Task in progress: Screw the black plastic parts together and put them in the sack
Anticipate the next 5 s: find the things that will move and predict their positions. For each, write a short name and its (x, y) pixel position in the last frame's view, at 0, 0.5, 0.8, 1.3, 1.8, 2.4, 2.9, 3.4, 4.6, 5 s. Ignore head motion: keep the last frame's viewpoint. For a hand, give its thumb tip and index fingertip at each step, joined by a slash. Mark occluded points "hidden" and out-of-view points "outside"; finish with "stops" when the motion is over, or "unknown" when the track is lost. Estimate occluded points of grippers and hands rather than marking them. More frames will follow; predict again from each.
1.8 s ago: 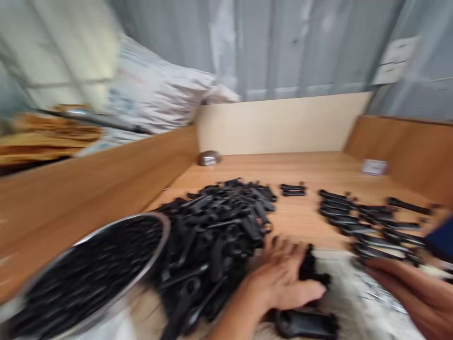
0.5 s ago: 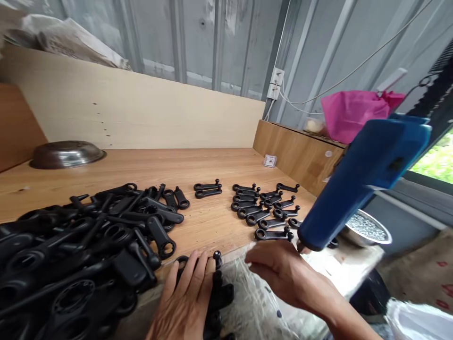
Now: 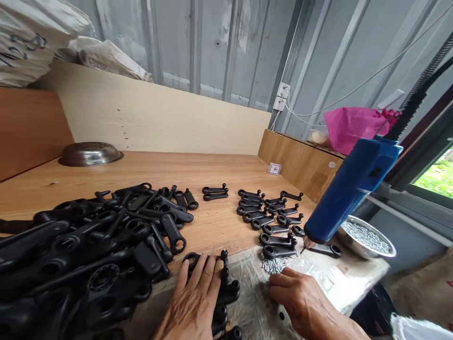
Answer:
bunch of black plastic crank handles: (219, 295) (222, 289) (223, 292) (222, 297) (221, 297) (226, 293) (227, 293) (228, 291) (225, 300) (226, 300)
left hand: (221, 326)/(221, 265) (214, 298)/(223, 267) (215, 294)/(221, 265) outside/(220, 267) outside/(220, 266) (224, 290)/(223, 264) (225, 283)/(225, 265) (228, 290)/(225, 265) (211, 292)/(229, 263) (216, 295)/(229, 261)
right hand: (281, 298)/(279, 312) (250, 271)/(241, 274) (237, 277)/(232, 290) (288, 285)/(279, 291) (284, 285)/(270, 290) (234, 273)/(222, 275) (228, 270)/(215, 279) (229, 276)/(213, 276) (219, 278)/(216, 287) (221, 278)/(216, 288)

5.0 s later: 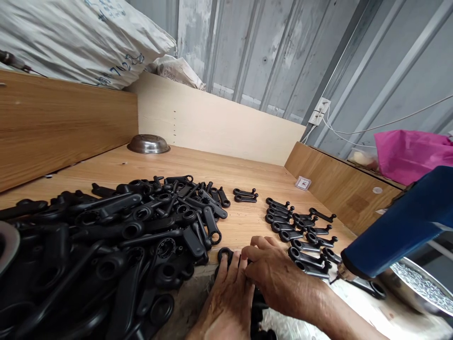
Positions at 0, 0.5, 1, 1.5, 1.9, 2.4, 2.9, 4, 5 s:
bunch of black plastic crank handles: (253, 302) (254, 304) (254, 302) (254, 296) (251, 289) (250, 292) (252, 291) (248, 291) (248, 293)
left hand: (242, 295)/(258, 265) (242, 290)/(259, 265) (238, 288)/(251, 272) (243, 288)/(252, 265) (246, 293)/(249, 265) (243, 294)/(250, 264) (237, 289)/(251, 264) outside/(248, 268) outside/(244, 264)
right hand: (257, 278)/(251, 286) (255, 283)/(257, 297) (251, 282)/(251, 292) (260, 283)/(255, 291) (299, 309)/(293, 298) (276, 285)/(272, 283) (262, 271)/(259, 272) (327, 315)/(315, 322) (338, 321)/(326, 320)

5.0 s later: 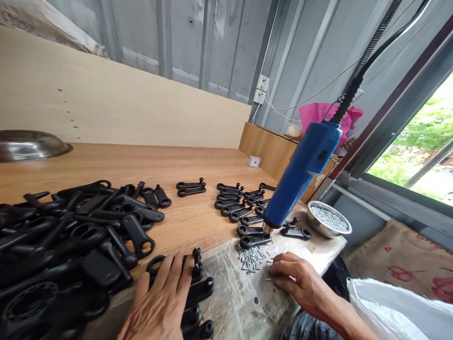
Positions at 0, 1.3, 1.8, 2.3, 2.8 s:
left hand: (201, 339)/(187, 265) outside/(191, 264) (197, 336)/(188, 266) outside/(191, 262) outside/(192, 264)
right hand: (274, 278)/(266, 281) (230, 284)/(225, 298) (266, 271)/(258, 277) (265, 284)/(258, 291) (272, 283)/(263, 293)

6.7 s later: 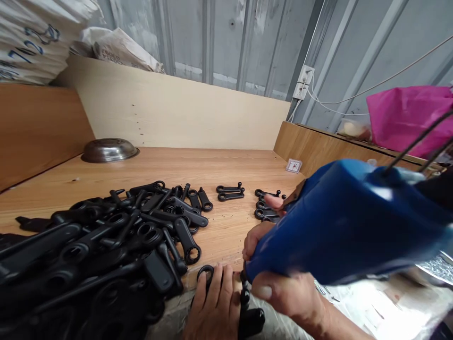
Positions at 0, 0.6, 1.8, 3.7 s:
blue electric screwdriver: (340, 227) (347, 205) (342, 235) hidden
bunch of black plastic crank handles: hidden (242, 310) (241, 318) (244, 321)
right hand: (253, 276)/(258, 241) (313, 265)/(277, 193) (279, 322)/(275, 239) unknown

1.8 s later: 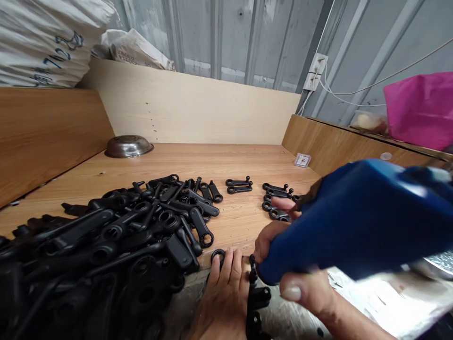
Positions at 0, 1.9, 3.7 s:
blue electric screwdriver: (347, 225) hidden (382, 243)
left hand: (247, 279)/(248, 260) (246, 281)/(248, 259) (257, 319)/(252, 259)

